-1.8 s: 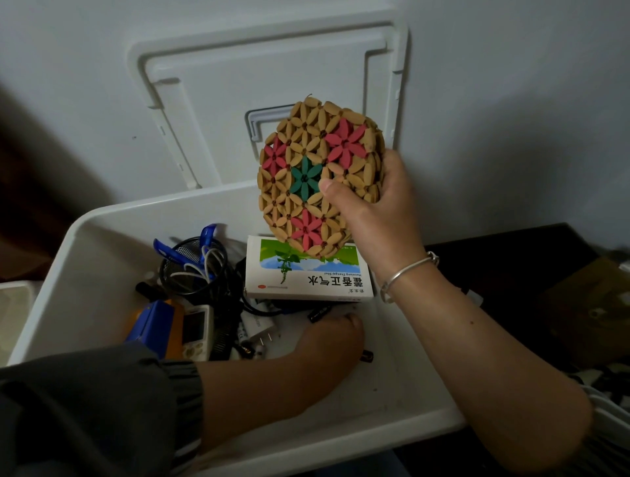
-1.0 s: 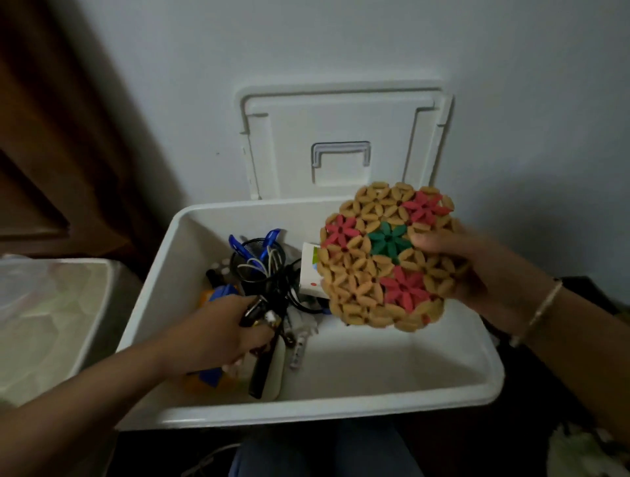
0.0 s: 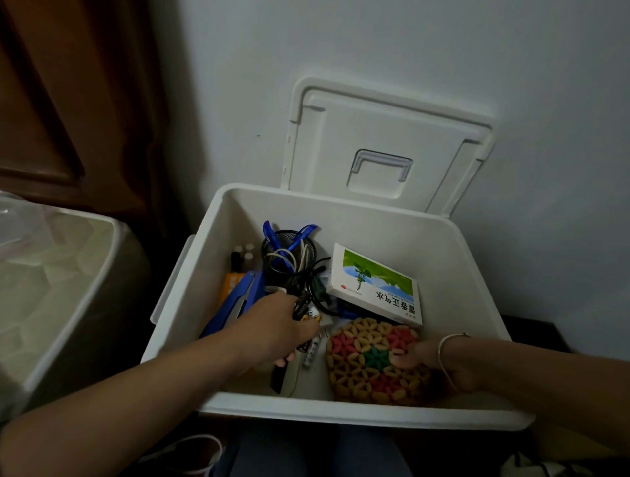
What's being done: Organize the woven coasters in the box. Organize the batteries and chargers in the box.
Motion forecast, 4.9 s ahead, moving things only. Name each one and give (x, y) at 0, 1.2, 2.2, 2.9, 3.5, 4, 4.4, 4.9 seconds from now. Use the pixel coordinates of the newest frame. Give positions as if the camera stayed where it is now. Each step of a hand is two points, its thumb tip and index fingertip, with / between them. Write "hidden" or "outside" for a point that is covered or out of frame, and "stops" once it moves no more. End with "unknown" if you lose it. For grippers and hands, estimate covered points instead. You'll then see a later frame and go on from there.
woven flower-pattern coaster: (378, 362) (366, 366) (365, 371) (365, 365) stops
white and green medicine box: (376, 285) (376, 285) (376, 285) (376, 285) (376, 285) (381, 275) (373, 258) (508, 166)
black rectangular case: (362, 313) (362, 313) (362, 313) (362, 313) (362, 302) (362, 293) (362, 286) (440, 219)
bunch of black and gold batteries: (304, 311) (337, 348) (332, 340) (332, 336) (301, 311) (292, 295) (289, 295) (308, 340)
left hand: (317, 316)/(310, 334) (352, 366)/(346, 369) (343, 355)/(336, 362) (340, 352)/(336, 361) (317, 315)/(318, 321) (305, 298)/(308, 301) (303, 297)/(306, 302) (321, 336)/(316, 342)
right hand: (399, 345)/(401, 353) (383, 387)/(386, 362) (404, 415)/(406, 364) (455, 304)/(478, 258) (373, 317)/(375, 265) (339, 320)/(361, 255) (359, 293)/(362, 252) (451, 218)/(479, 192)

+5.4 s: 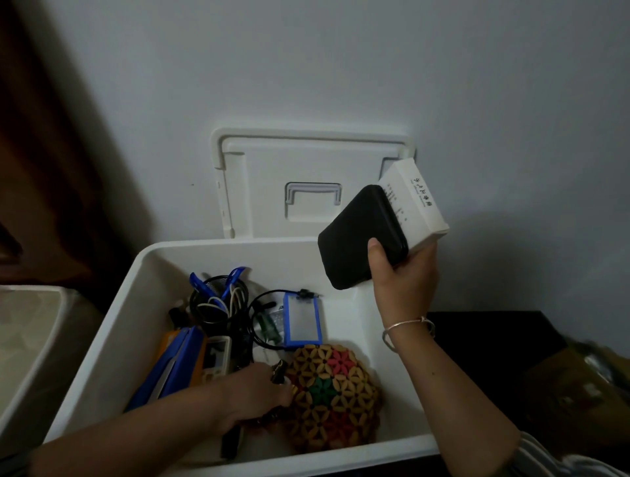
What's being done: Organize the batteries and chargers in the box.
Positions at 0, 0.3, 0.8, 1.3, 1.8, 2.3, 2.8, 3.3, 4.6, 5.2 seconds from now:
white and green medicine box: (411, 205) (415, 203) (417, 204) (417, 205) (414, 205) (406, 210) (412, 208) (464, 209) (439, 209) (438, 210)
black rectangular case: (360, 237) (363, 237) (365, 236) (366, 237) (365, 239) (360, 250) (363, 250) (399, 233) (381, 243) (381, 245)
bunch of black and gold batteries: (281, 382) (276, 373) (293, 357) (283, 351) (258, 381) hidden hidden hidden hidden (267, 395)
left hand: (292, 395)/(290, 402) (284, 385)/(285, 396) (310, 356)/(309, 359) (295, 358)/(292, 354) (267, 369)/(258, 364) (274, 354)/(268, 354) (267, 365)/(256, 355) (343, 325)/(354, 309) (271, 401)/(264, 397) (313, 323)/(281, 299)
right hand: (369, 242)/(398, 225) (374, 241)/(407, 223) (374, 241)/(408, 222) (372, 242)/(404, 225) (373, 243)/(405, 224) (365, 249)/(394, 234) (370, 245)/(401, 229) (404, 239)/(450, 232) (395, 238)/(432, 225) (395, 237)/(433, 223)

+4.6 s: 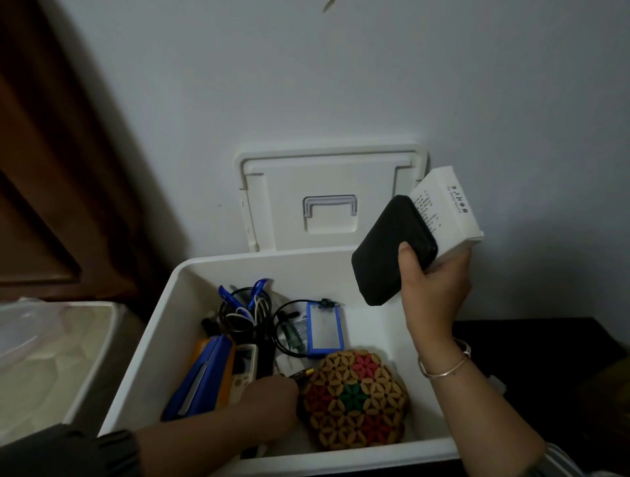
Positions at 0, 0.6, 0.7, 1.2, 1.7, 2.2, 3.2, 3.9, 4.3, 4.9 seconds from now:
white and green medicine box: (444, 213) (444, 214) (443, 215) (443, 213) (474, 213) (457, 210) (446, 213) (341, 253) (152, 227) (118, 242)
black rectangular case: (392, 250) (392, 251) (392, 251) (393, 250) (411, 238) (398, 247) (389, 255) (328, 335) (170, 306) (141, 323)
blue-edged power bank with black cable: hidden (328, 326) (327, 323) (329, 324) (329, 308) (354, 420) stops
left hand: (295, 406)/(289, 403) (334, 331)/(303, 308) (342, 339)/(299, 311) (332, 323)/(317, 325) (331, 305)/(316, 290) (361, 411)/(353, 398) (252, 334)/(257, 322) (335, 324)/(329, 299) (168, 296)/(165, 276) (144, 320)/(129, 288)
right hand: (404, 244)/(441, 230) (404, 243)/(442, 228) (403, 243)/(440, 228) (403, 245)/(439, 229) (424, 238)/(458, 230) (413, 242)/(449, 229) (406, 243)/(426, 242) (345, 264)/(339, 257) (335, 298)/(336, 300) (341, 413)/(325, 382)

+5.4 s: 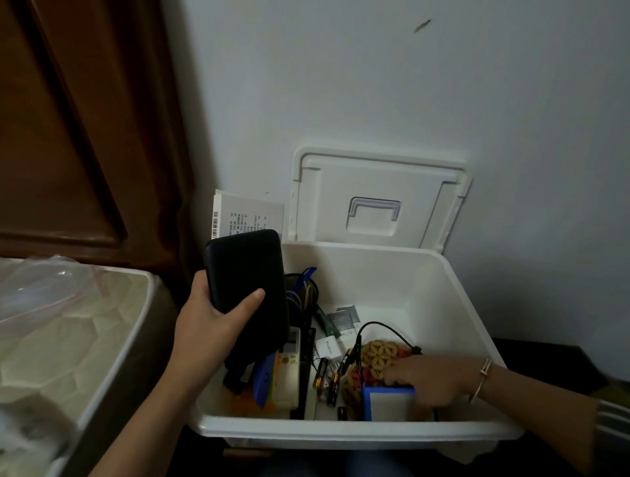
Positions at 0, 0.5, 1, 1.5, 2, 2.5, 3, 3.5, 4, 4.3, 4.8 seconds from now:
white and green medicine box: (247, 216) (251, 218) (261, 223) (258, 221) (257, 221) (255, 221) (255, 221) (261, 212) (384, 309) (417, 330) (422, 355)
black rectangular case: (248, 295) (249, 298) (256, 301) (253, 300) (253, 299) (252, 298) (252, 298) (272, 291) (388, 366) (379, 357) (382, 369)
blue-edged power bank with black cable: (396, 404) (409, 306) (403, 311) (402, 317) (409, 316) stops
white plug charger: (329, 347) (329, 347) (329, 347) (329, 347) (329, 347) (329, 347) (327, 347) (396, 292) (504, 310) (514, 313) (508, 313)
left hand: (260, 292)/(234, 269) (262, 294)/(237, 276) (267, 300)/(238, 278) (265, 299)/(237, 275) (266, 299)/(240, 273) (265, 297)/(240, 274) (264, 297)/(238, 272) (285, 283)/(259, 258) (404, 371)/(384, 362) (383, 364)/(387, 335) unknown
right hand: (403, 414)/(392, 391) (406, 309)/(418, 301) (404, 308)/(407, 312) (399, 324)/(413, 324) (371, 336)/(373, 325) (356, 322)/(363, 329) (317, 356)/(337, 332) (397, 296)/(410, 312) (497, 322)/(485, 319) (513, 328)/(491, 314) (511, 329)/(488, 314)

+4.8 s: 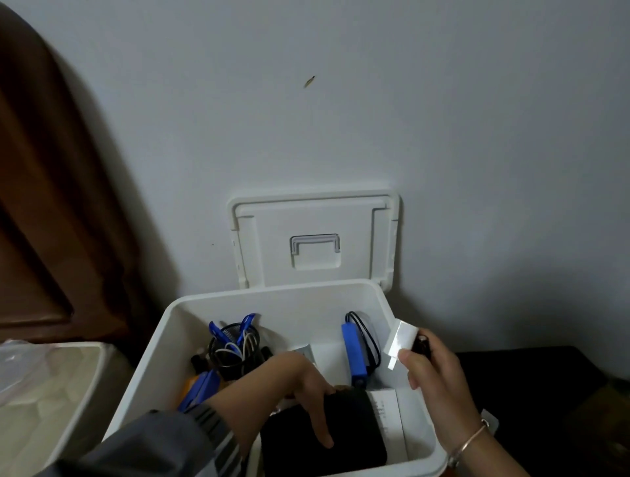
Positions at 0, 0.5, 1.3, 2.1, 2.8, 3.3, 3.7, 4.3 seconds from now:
white and green medicine box: (370, 388) (381, 412) stops
white plug charger: (400, 340) (372, 281) (343, 279) (353, 284) (348, 288) (353, 282) (357, 279) (358, 277)
small silvery plastic packets: (301, 354) (301, 354) hidden (323, 431) stops
blue stapler: (200, 390) (200, 390) (200, 390) (200, 390) (191, 414) (237, 361) (302, 357) (303, 380)
right hand: (403, 356)/(392, 342) (376, 290)/(371, 299) (345, 292)/(345, 300) (356, 292)/(353, 295) (354, 294)/(352, 297) (354, 290)/(352, 288) stops

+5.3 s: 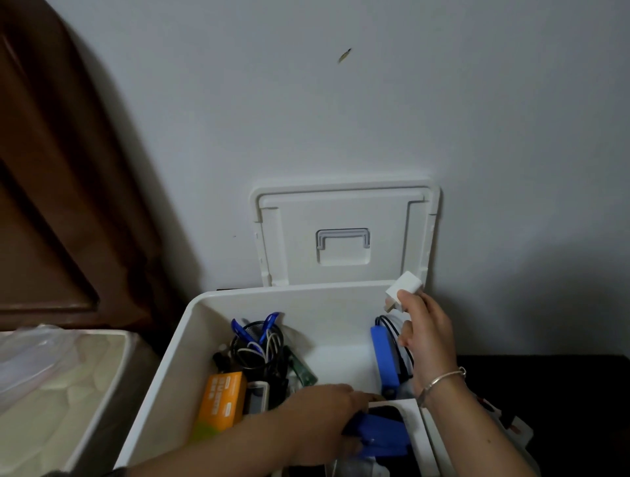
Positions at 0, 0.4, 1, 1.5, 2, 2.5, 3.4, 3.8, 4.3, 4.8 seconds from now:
bunch of black and gold batteries: hidden hidden hidden hidden hidden hidden (314, 341) (287, 370) (205, 394) (208, 401)
white plug charger: (404, 288) (403, 287) (398, 289) (393, 292) (394, 291) (393, 291) (356, 315) (293, 341) (201, 372) (206, 377)
blue stapler: (374, 435) (364, 449) stops
left hand: (361, 432)/(369, 403) (359, 425)/(366, 414) (319, 369)/(336, 357) (295, 395)/(302, 381) (331, 368)/(317, 368) (335, 388)/(323, 370) (310, 304)/(326, 326) (296, 339)/(314, 334) (203, 343)/(219, 349) (203, 347)/(221, 355)
right hand: (400, 293)/(396, 300) (399, 292)/(394, 298) (395, 294)/(389, 301) (389, 299)/(383, 301) (389, 296)/(384, 303) (388, 296)/(383, 300) (354, 316)/(359, 331) (273, 353)/(298, 347) (293, 343)/(310, 359) (299, 378)/(316, 370)

